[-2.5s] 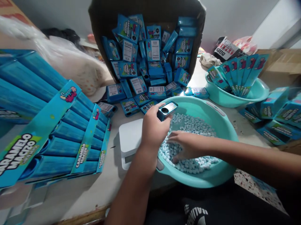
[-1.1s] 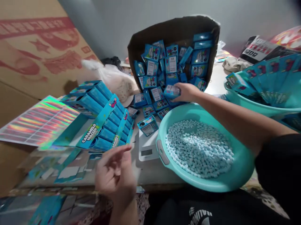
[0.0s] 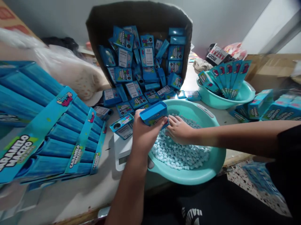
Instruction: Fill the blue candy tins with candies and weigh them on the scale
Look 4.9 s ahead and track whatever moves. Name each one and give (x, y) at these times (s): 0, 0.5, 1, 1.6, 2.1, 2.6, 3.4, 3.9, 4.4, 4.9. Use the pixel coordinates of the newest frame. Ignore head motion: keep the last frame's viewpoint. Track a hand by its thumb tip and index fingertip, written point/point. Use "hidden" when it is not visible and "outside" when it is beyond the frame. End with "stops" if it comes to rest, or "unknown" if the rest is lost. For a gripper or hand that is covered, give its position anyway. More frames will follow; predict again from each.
blue candy tin: (155, 116) (155, 117) (155, 115) (155, 115) (154, 114) (155, 113) (152, 115) (157, 114) (161, 115) (162, 116)
left hand: (167, 117)/(150, 113) (167, 118)/(151, 114) (167, 118)/(151, 113) (166, 118)/(150, 113) (165, 117)/(149, 113) (165, 118)/(150, 113) (165, 117)/(149, 112) (167, 118)/(153, 114) (169, 120)/(155, 116) (169, 122)/(157, 115)
right hand: (163, 136)/(161, 127) (165, 135)/(160, 130) (165, 164)/(154, 156) (173, 148)/(161, 141) (169, 152)/(156, 148) (181, 160)/(166, 152) (174, 118)/(167, 118) (159, 131)/(157, 131) unknown

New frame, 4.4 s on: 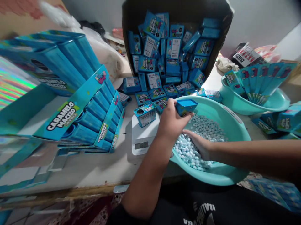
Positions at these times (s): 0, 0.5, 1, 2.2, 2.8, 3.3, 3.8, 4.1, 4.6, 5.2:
blue candy tin: (186, 108) (186, 109) (188, 110) (198, 119) (183, 98) (193, 114) (194, 118) stops
handful of pale blue candies: hidden (207, 133) (213, 119) (217, 90) (213, 93) (221, 89) (219, 89) (215, 92) stops
left hand: (194, 114)/(180, 108) (193, 117)/(182, 107) (193, 106)/(175, 89) (199, 114)/(187, 106) (178, 99)/(175, 90) (196, 120)/(194, 109) (197, 127)/(195, 118) stops

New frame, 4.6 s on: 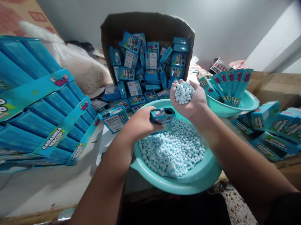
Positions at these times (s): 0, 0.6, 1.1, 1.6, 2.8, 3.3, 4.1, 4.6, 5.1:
left hand: (165, 128)/(163, 118) (165, 128)/(162, 118) (166, 126)/(161, 117) (166, 127)/(163, 116) (167, 127)/(163, 118) (167, 127)/(162, 118) (166, 127)/(162, 119) (166, 127)/(162, 119) (164, 122)/(164, 102)

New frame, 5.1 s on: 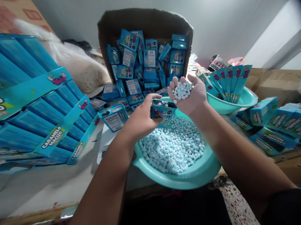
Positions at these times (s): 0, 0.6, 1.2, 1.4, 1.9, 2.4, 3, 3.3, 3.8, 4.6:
left hand: (164, 119)/(164, 100) (163, 118)/(169, 106) (164, 118)/(169, 106) (163, 118)/(169, 106) (164, 118)/(169, 106) (163, 118)/(169, 106) (163, 118)/(169, 106) (164, 118)/(169, 105) (164, 117)/(168, 104) (164, 115)/(167, 102)
right hand: (188, 72)/(184, 80) (188, 71)/(185, 80) (188, 71)/(186, 79) (188, 70)/(186, 79) (189, 69)/(186, 80) (188, 68)/(185, 78) (190, 64)/(184, 73) (188, 67)/(181, 75) (186, 68)/(180, 76) (184, 61)/(168, 80)

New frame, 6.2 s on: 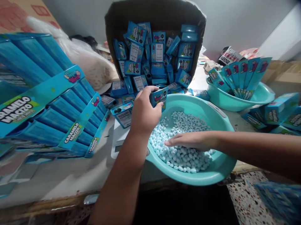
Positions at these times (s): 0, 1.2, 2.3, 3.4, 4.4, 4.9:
blue candy tin: (159, 99) (170, 105) (165, 104) (162, 102) (163, 102) (180, 105)
left hand: (161, 102)/(159, 90) (170, 112)/(173, 101) (165, 110)/(161, 102) (163, 108)/(159, 99) (166, 106)/(160, 94) (172, 113)/(180, 96)

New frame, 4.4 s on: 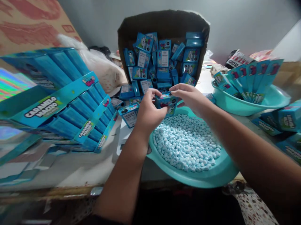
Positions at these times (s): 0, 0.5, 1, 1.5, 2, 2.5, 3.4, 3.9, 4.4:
blue candy tin: (130, 115) (130, 115) (130, 115) (123, 114) (0, 206) (172, 81) (190, 98) (191, 100) (198, 95)
blue candy tin: (166, 104) (182, 107) (174, 98) (153, 96) (128, 115) (131, 117) stops
left hand: (168, 108)/(163, 96) (174, 114)/(182, 98) (172, 106)/(169, 81) (124, 119)/(118, 110) outside (170, 85)/(157, 78) (182, 98)/(188, 92) (183, 101)/(188, 96) (185, 106)/(183, 107)
right hand: (170, 93)/(169, 93) (181, 104)/(181, 97) (174, 102)/(171, 92) (148, 100)/(153, 87) (127, 116)/(127, 107) (192, 55)/(175, 73) (197, 76)/(198, 87) (196, 78)/(198, 88) (209, 75)/(206, 85)

